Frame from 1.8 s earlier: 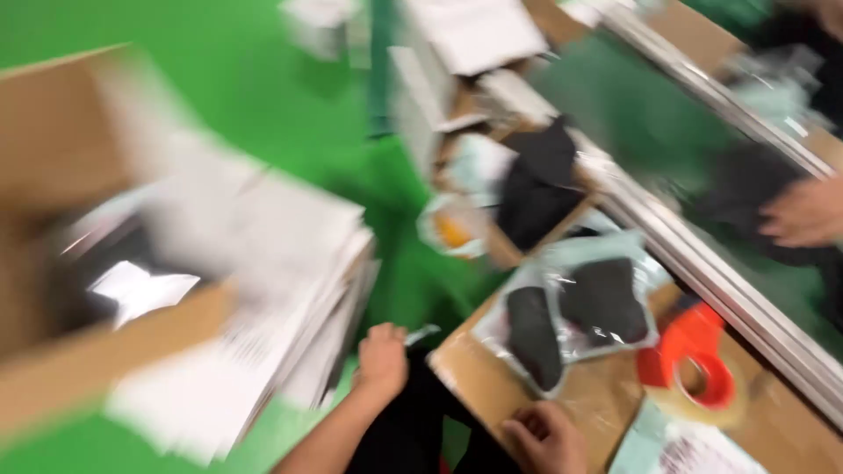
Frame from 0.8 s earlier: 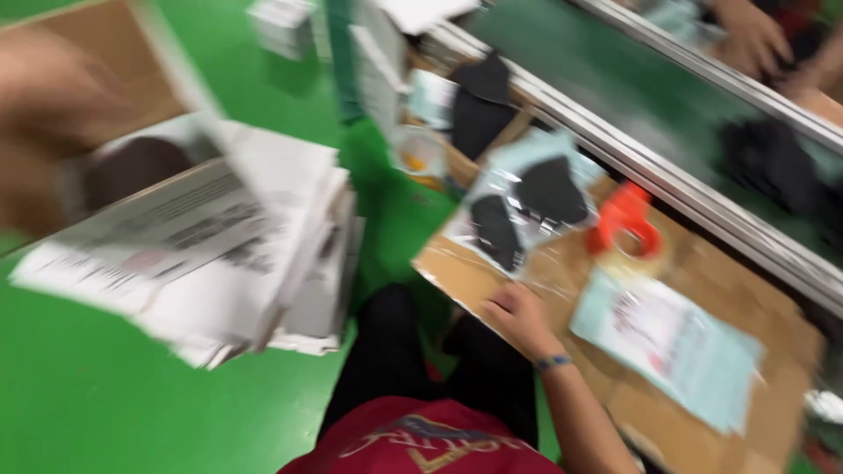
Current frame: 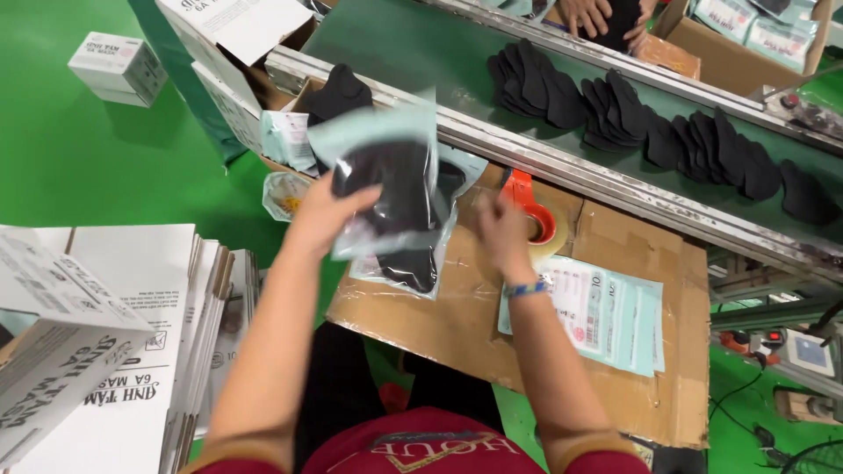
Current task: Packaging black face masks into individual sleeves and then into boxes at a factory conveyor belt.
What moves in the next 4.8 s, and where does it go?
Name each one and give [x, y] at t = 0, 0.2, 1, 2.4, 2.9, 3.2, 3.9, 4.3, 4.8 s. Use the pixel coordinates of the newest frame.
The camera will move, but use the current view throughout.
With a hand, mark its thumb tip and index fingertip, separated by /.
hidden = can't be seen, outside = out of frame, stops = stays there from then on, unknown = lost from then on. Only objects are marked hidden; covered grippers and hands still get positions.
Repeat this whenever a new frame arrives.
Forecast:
sealed pack of black masks: [382, 178] [400, 242] [333, 284] outside hidden hidden hidden hidden hidden
stack of black masks: [527, 79] [527, 79] [527, 79] [527, 79] [527, 79] [572, 127] [417, 318] [420, 326] [419, 342]
left hand: [386, 193]/[374, 174] [392, 248]/[370, 228] [303, 318]/[309, 283] outside [498, 124]/[468, 111] [580, 128]/[532, 111] [407, 351]/[417, 283] [413, 348]/[414, 292] [397, 329]/[415, 298]
right hand: [464, 201]/[470, 205] [443, 228]/[446, 234] [405, 267]/[398, 246] [433, 313]/[430, 297] [561, 178]/[567, 168] [561, 167]/[580, 153] [421, 348]/[425, 306] [423, 344]/[433, 309] [441, 347]/[436, 313]

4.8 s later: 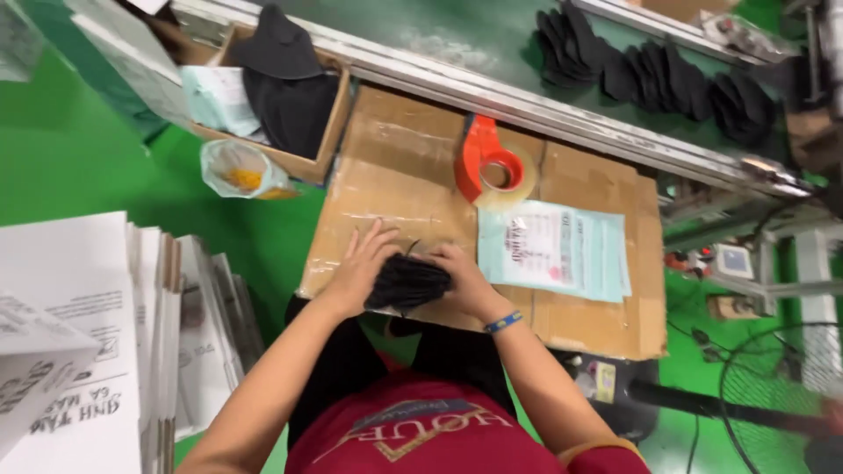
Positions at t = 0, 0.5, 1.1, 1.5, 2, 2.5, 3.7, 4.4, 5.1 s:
orange tape dispenser: [491, 165] [491, 165] [491, 165] [491, 165] [491, 165] [491, 165] [499, 162] [394, 146] [394, 146]
stack of black masks: [408, 282] [426, 249] [466, 263] [473, 267] [462, 261] [448, 245] [356, 272] [361, 291] [424, 234]
light blue plastic sleeve: [531, 246] [531, 246] [531, 246] [531, 246] [531, 246] [531, 246] [531, 246] [430, 233] [484, 234]
left hand: [383, 273]/[397, 239] [405, 275]/[401, 227] [427, 277]/[425, 263] [425, 279]/[430, 267] [409, 267]/[417, 262] [391, 241]/[387, 231] [355, 307]/[360, 277] [347, 299]/[352, 260] [418, 221]/[415, 169]
right hand: [430, 284]/[421, 251] [421, 273]/[422, 242] [477, 272]/[439, 242] [475, 260]/[438, 245] [464, 242]/[430, 234] [447, 246]/[424, 242] [498, 189]/[513, 178] [423, 233]/[452, 206] [435, 267]/[435, 245]

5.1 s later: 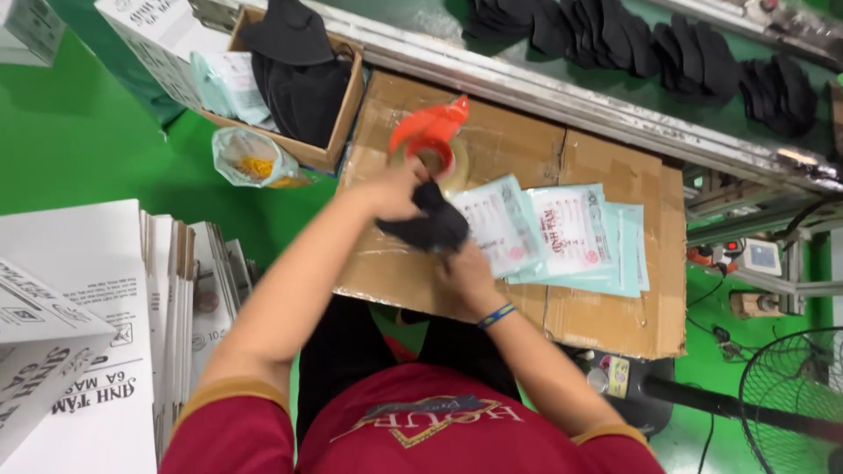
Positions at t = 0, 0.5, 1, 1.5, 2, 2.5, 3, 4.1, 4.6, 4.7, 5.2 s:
stack of black masks: [428, 224] [430, 308] [440, 309] [435, 241] [457, 249] [458, 267] [454, 357] [335, 322] outside outside hidden
light blue plastic sleeve: [490, 226] [488, 229] [490, 229] [486, 243] [490, 257] [457, 267] [439, 341] [329, 301] outside outside hidden
left hand: [423, 212]/[421, 159] [424, 330]/[437, 293] [421, 321]/[424, 294] [434, 256]/[431, 240] [428, 253]/[436, 240] [426, 286]/[449, 289] [426, 372]/[432, 356] [244, 317]/[171, 264] outside outside outside
right hand: [440, 259]/[440, 236] [457, 272]/[464, 266] [471, 243]/[464, 226] [441, 266]/[442, 230] [443, 283]/[440, 244] [418, 334]/[406, 311] [449, 340]/[447, 325] [417, 203]/[410, 218] [355, 229]/[337, 222] [367, 231]/[352, 220] [484, 143]/[487, 123]

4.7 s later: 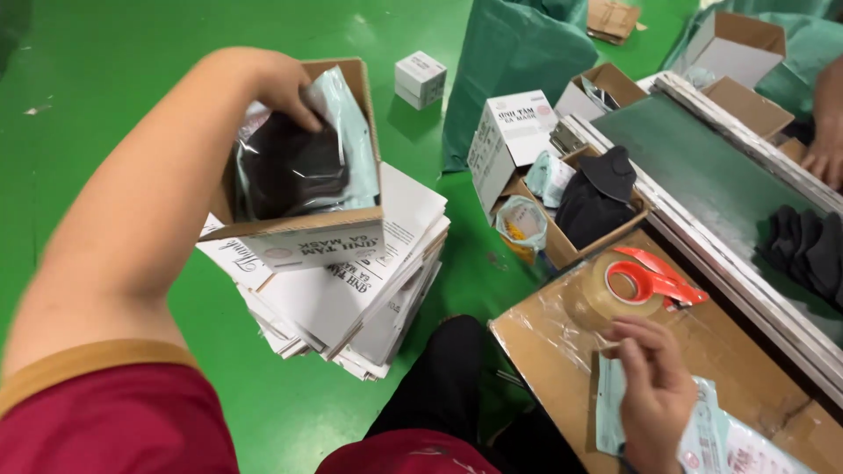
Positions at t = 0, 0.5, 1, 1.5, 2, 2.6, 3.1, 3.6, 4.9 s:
light blue plastic sleeve: [306, 147] hidden hidden hidden [329, 185] stops
stack of black masks: [801, 250] [801, 250] [802, 313] [693, 315] [569, 405] [594, 448] [569, 440] [576, 464] outside
light blue plastic sleeve: [652, 415] [652, 415] [652, 415] [652, 415] [652, 415] [652, 415] [667, 428] [650, 420] outside
left hand: [317, 137]/[324, 119] [583, 113]/[576, 103] [841, 313]/[772, 279] [679, 343]/[677, 273] [554, 415]/[577, 372] [566, 473]/[611, 413] [559, 452]/[593, 419] [561, 473]/[584, 455] outside/[549, 463]
right hand: [624, 345]/[618, 328] [730, 363]/[743, 352] [773, 335]/[806, 339] [721, 352]/[730, 327] [582, 409]/[584, 394] [557, 453]/[590, 425] [595, 431]/[610, 433] [638, 416]/[646, 402] outside/[600, 469]

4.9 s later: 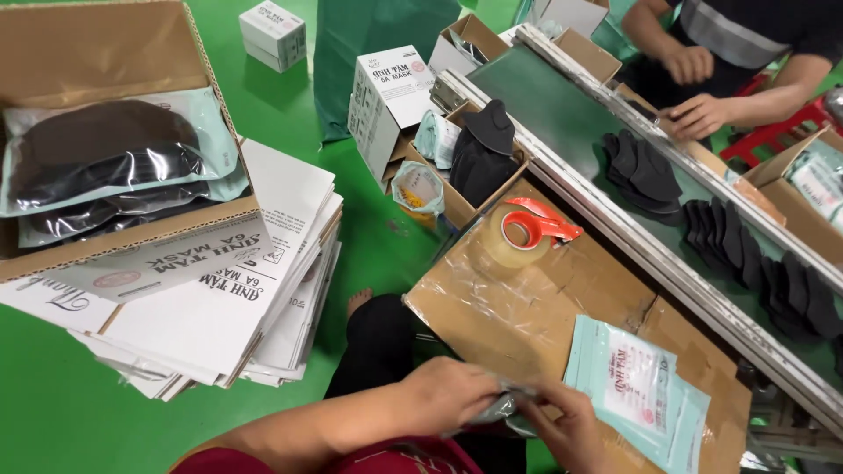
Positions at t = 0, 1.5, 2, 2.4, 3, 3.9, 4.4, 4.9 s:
white cardboard mask box: [125, 165] [125, 165] [125, 165] [146, 126] [114, 127] [150, 151] [165, 189] [180, 226]
orange tape dispenser: [527, 229] [527, 229] [527, 229] [527, 229] [527, 229] [527, 229] [567, 202] [539, 267]
stack of black masks: [494, 428] [314, 295] [63, 88] [145, 147] [178, 319] stops
light blue plastic sleeve: [501, 411] [312, 279] [100, 74] [203, 159] hidden hidden hidden hidden
left hand: [477, 418]/[472, 402] [259, 241]/[242, 212] [108, 21]/outside [223, 147]/[202, 95] [182, 258]/[175, 156] [115, 173]/[86, 143] unknown
right hand: [519, 405]/[515, 391] [382, 217]/[381, 230] [252, 52]/[247, 25] [212, 76]/[206, 78] [192, 163]/[169, 138] [172, 158]/[178, 116] [553, 186]/[562, 194] [503, 293]/[523, 296]

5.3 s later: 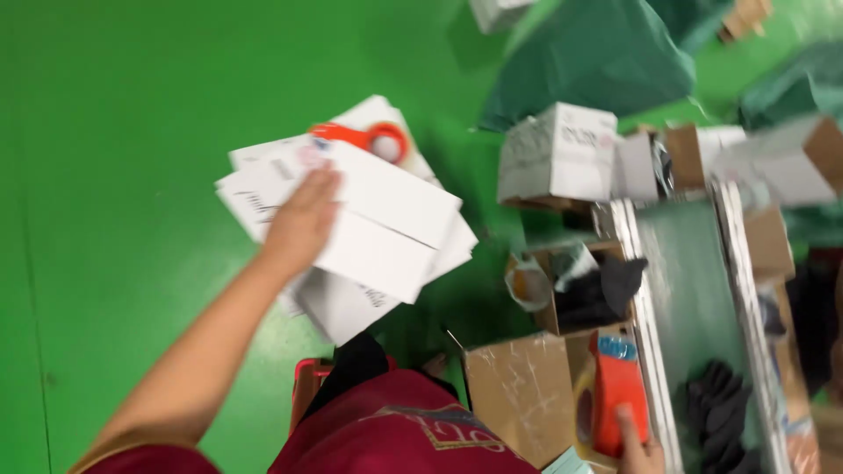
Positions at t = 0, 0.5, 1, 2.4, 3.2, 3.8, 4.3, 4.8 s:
white cardboard mask box: [375, 221] [269, 295] [253, 319] stops
orange tape dispenser: [613, 395] [441, 265] [446, 281] [529, 281] [467, 296] [460, 300] [482, 307] [464, 322]
left hand: [331, 205]/[334, 176] [356, 223]/[349, 195] [399, 224]/[408, 231] [433, 278]/[442, 266] [473, 304]/[460, 270] [458, 307]/[433, 243] [445, 303]/[424, 236] [439, 270]/[437, 263]
right hand: [608, 405]/[603, 398] [472, 273]/[474, 263] [481, 294]/[486, 276] [582, 265]/[539, 257] [561, 260]/[514, 232] [569, 262]/[513, 244] [593, 300]/[529, 245] [561, 336]/[542, 244]

